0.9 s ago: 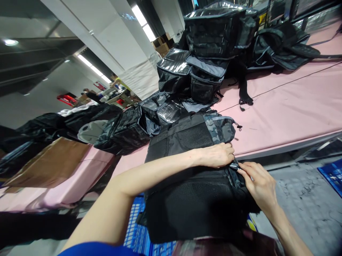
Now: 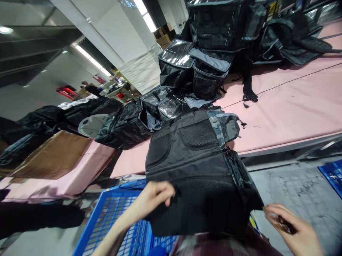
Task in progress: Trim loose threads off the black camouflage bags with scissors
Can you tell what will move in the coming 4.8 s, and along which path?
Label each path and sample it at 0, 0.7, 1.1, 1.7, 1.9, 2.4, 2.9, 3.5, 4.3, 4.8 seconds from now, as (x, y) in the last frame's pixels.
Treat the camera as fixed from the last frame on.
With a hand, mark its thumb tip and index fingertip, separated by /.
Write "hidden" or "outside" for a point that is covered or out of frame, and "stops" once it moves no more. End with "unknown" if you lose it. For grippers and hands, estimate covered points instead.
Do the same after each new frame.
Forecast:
black camouflage backpack: (195, 174) (189, 177) (192, 178) (173, 189) (179, 188) (179, 188) (169, 188) (172, 188) (175, 183) (173, 183)
small thread scissors: (284, 224) (299, 226) (258, 198) (217, 169) (203, 160) (203, 155) (195, 163) (189, 165) (190, 158) (195, 154)
left hand: (173, 188)/(167, 202) (143, 202)/(148, 193) (88, 207)/(91, 200) (141, 163)/(151, 166) (171, 166)/(183, 166) (168, 180)/(185, 179) (161, 161)/(173, 164) (167, 165)/(179, 166) (171, 166)/(178, 163) (170, 162)/(174, 166)
right hand: (269, 215)/(270, 207) (262, 213)/(263, 210) unknown

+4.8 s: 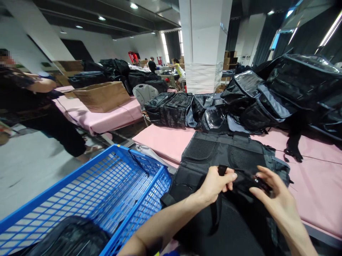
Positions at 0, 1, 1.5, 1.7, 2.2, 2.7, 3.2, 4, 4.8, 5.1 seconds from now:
small thread scissors: (261, 183) (264, 184) (250, 179) (254, 176) (251, 177) (249, 178) (251, 180) (248, 180) (252, 185) (250, 183)
left hand: (239, 176)/(236, 180) (245, 181)/(239, 184) (247, 194)/(244, 196) (240, 188)/(239, 179) (235, 171)/(235, 177) (236, 171)/(236, 177) (235, 170)/(235, 179) (235, 171)/(232, 177) (235, 172)/(231, 178) (236, 174)/(232, 178)
right hand: (251, 183)/(256, 172) (265, 187)/(263, 180) (243, 178)/(243, 177) (240, 172)/(243, 181) (249, 180)/(250, 174) (249, 183)/(249, 176) (253, 184)/(253, 179) (253, 185)/(252, 180) (255, 190)/(253, 185) (254, 187)/(253, 181)

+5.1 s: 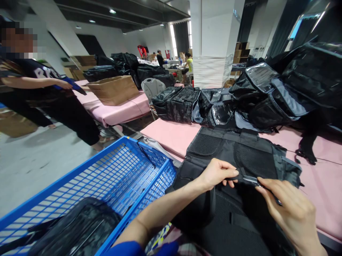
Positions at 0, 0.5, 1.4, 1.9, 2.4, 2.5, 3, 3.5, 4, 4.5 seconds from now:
small thread scissors: (256, 183) (255, 184) (263, 187) (256, 181) (257, 181) (268, 180) (251, 179) (262, 188) (251, 183) (254, 184)
left hand: (242, 173)/(238, 176) (243, 176)/(239, 179) (243, 176)/(239, 179) (247, 176)/(244, 182) (248, 178)/(246, 184) (247, 177)/(245, 184) (242, 173)/(241, 180) (247, 193)/(248, 197) (244, 181)/(241, 185) (249, 183)/(247, 186)
right hand: (260, 187)/(259, 181) (261, 190)/(259, 185) (264, 191)/(262, 186) (258, 187)/(258, 180) (262, 186)/(262, 181) (266, 185)/(266, 180) (256, 187)/(255, 183) (250, 183)/(248, 184) (255, 189)/(255, 184) (256, 191)/(257, 186)

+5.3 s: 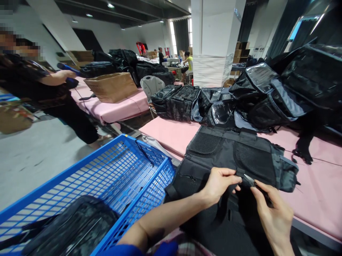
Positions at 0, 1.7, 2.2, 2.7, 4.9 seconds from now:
black camouflage backpack: (233, 193) hidden (225, 154) (224, 130) (265, 150)
small thread scissors: (252, 182) hidden (322, 211) (332, 157) (223, 169)

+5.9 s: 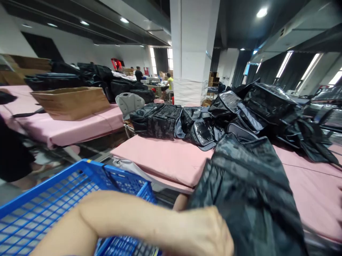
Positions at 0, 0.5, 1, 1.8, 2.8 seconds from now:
black camouflage backpack: (248, 199) (252, 205) (259, 200) (253, 198) (250, 194)
small thread scissors: (250, 179) (271, 177) (270, 169) (282, 175) (278, 172)

